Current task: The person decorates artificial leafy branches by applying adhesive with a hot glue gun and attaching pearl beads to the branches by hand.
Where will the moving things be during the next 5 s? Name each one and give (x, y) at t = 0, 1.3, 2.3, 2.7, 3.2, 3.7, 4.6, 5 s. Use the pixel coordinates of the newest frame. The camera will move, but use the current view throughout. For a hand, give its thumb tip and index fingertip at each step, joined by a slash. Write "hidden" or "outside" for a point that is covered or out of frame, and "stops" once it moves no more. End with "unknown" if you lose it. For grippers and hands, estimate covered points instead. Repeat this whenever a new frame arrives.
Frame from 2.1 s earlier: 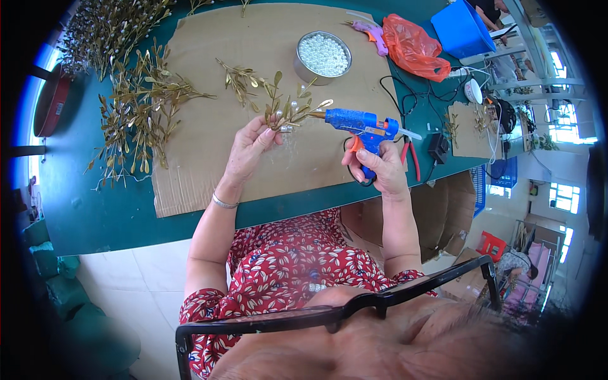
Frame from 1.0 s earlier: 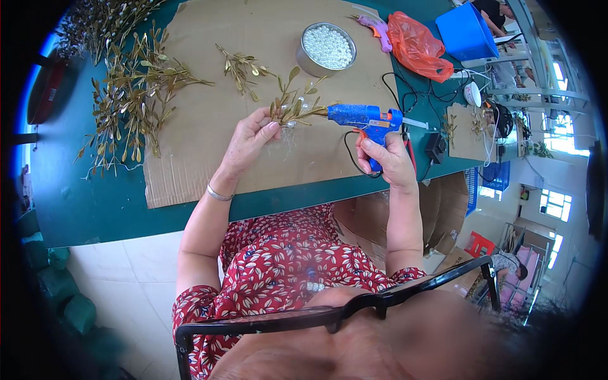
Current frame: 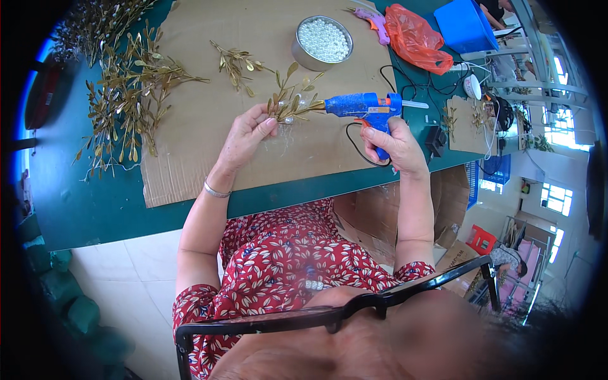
blue hot glue gun: (371, 107) (327, 107) stops
gold leafy branch with pearls: (290, 100) (242, 71) (276, 85) (287, 94) (290, 95) (289, 97) (288, 99) (284, 94)
white pearl bead: hidden hidden (348, 71) (332, 83) (306, 99) (302, 99) hidden hidden
left hand: (275, 119)/(279, 109) (236, 102)/(241, 91) (261, 111)/(266, 99) (271, 115)/(275, 105) (276, 118)/(281, 108) (276, 119)/(281, 109) (277, 117)/(280, 111) (272, 114)/(273, 101)
right hand: (366, 130)/(365, 133) (350, 90)/(352, 89) (353, 73)/(345, 65) (334, 89)/(332, 78) (310, 104)/(313, 74) (313, 104)/(316, 74) (312, 106)/(307, 81) (323, 105)/(319, 79)

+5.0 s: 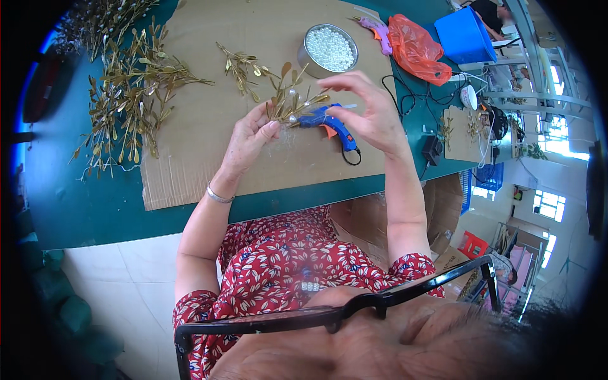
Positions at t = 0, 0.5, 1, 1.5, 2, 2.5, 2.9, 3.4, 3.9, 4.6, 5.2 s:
blue hot glue gun: (326, 117) (329, 116) (371, 136) (339, 135) (338, 133) (339, 134) (339, 136) (339, 136) (336, 135) (347, 117) (314, 122)
gold leafy branch with pearls: (291, 101) (277, 87) (270, 87) (279, 92) (281, 94) (285, 95) (286, 97) (285, 95) (284, 93) (238, 71) (241, 72)
left hand: (278, 120)/(279, 107) (269, 113)/(265, 92) (257, 109)/(260, 97) (265, 114)/(268, 103) (269, 115)/(270, 104) (271, 117)/(271, 104) (272, 115)/(272, 103) (271, 115)/(272, 103) (271, 115)/(271, 103) (232, 101)/(229, 88) (234, 100)/(234, 87)
right hand: (331, 115)/(329, 89) (339, 135)/(344, 124) (354, 161)/(351, 141) (330, 157)/(325, 148) (331, 155)/(326, 146) (333, 155)/(330, 155) (333, 156)/(331, 157) (333, 156)/(329, 156) (331, 155)/(328, 156) (354, 127)/(346, 127) (359, 82)/(362, 80)

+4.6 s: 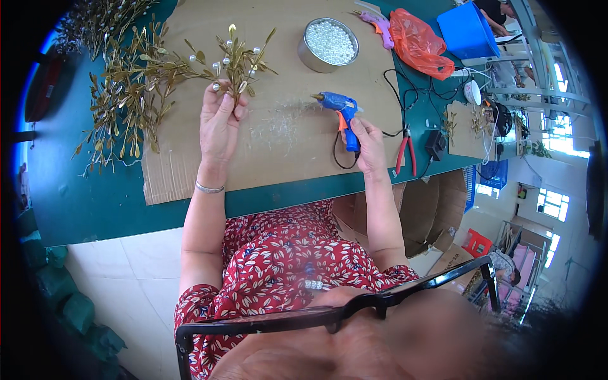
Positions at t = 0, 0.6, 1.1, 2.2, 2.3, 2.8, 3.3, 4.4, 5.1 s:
blue hot glue gun: (344, 107) (312, 114) stops
gold leafy branch with pearls: (235, 66) (238, 68) (241, 65) (267, 80) (267, 81) (269, 82) (269, 83) (283, 91) (286, 92)
white pearl bead: hidden hidden hidden (328, 97) (327, 95) (320, 99) (321, 105) (294, 112) (297, 113)
left hand: (229, 96)/(226, 83) (231, 95)/(231, 82) (234, 94)/(234, 82) (259, 105)/(261, 92) (259, 105)/(261, 93) (261, 106)/(263, 94) (261, 105)/(263, 94) (273, 110)/(274, 98) (278, 113)/(278, 99)
right hand: (354, 120)/(345, 120) (357, 74)/(360, 72) (339, 42)/(339, 37) (333, 99)/(328, 91) (334, 96)/(328, 91) (328, 100)/(320, 90) (327, 109)/(319, 96) (299, 115)/(301, 105) (298, 118)/(300, 106)

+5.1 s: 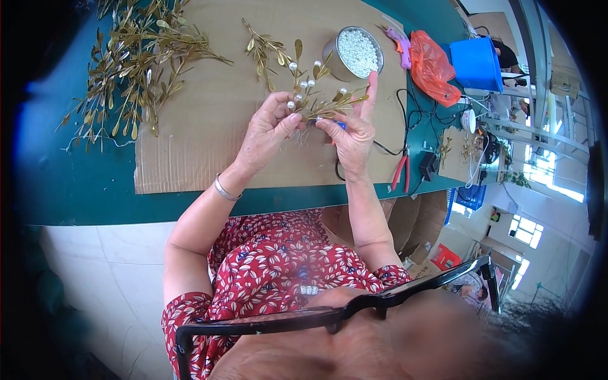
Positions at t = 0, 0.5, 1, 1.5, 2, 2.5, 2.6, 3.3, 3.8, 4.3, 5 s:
blue hot glue gun: (339, 126) (339, 126) (339, 126) (336, 123) (397, 122) (383, 123) (379, 124) (377, 125) (377, 125) (378, 125) (405, 123)
gold leafy branch with pearls: (311, 95) (312, 96) (310, 96) (300, 83) (302, 83) (314, 119) (315, 120) (313, 120) (313, 120) (314, 119) (310, 102)
left hand: (297, 114)/(298, 100) (299, 117)/(300, 101) (298, 115)/(298, 100) (282, 102)/(289, 93) (278, 105)/(287, 97) (289, 121)/(301, 117) (290, 120)/(301, 116) (290, 119)/(300, 116) (291, 117)/(302, 116) (290, 117)/(302, 115) (281, 112)/(291, 109)
right hand: (318, 124)/(322, 112) (319, 123)/(322, 110) (313, 123)/(317, 109) (342, 141)/(354, 133) (382, 147)/(381, 139) (376, 151)/(387, 132) (373, 152)/(384, 133) (372, 152)/(381, 132) (373, 152)/(381, 132) (371, 151)/(380, 131) (382, 147)/(386, 136)

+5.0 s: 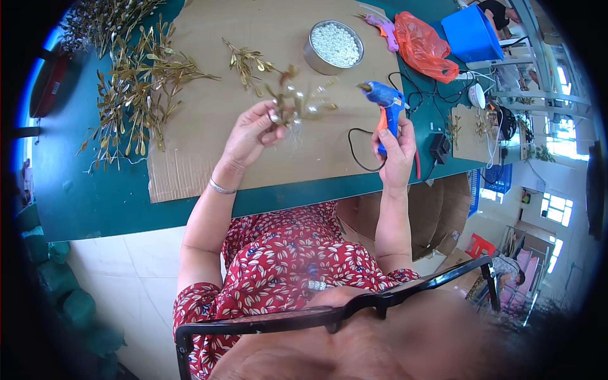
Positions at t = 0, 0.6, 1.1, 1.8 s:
blue hot glue gun: (388, 100) (334, 121) stops
gold leafy branch with pearls: (296, 100) (251, 76) (273, 83) (284, 92)
left hand: (271, 114)/(280, 110) (239, 101)/(254, 91) (254, 104)/(264, 96) (261, 111)/(272, 101)
right hand: (377, 132)/(380, 121) (339, 144)/(349, 136) (344, 50)/(346, 44) (370, 69)/(361, 59)

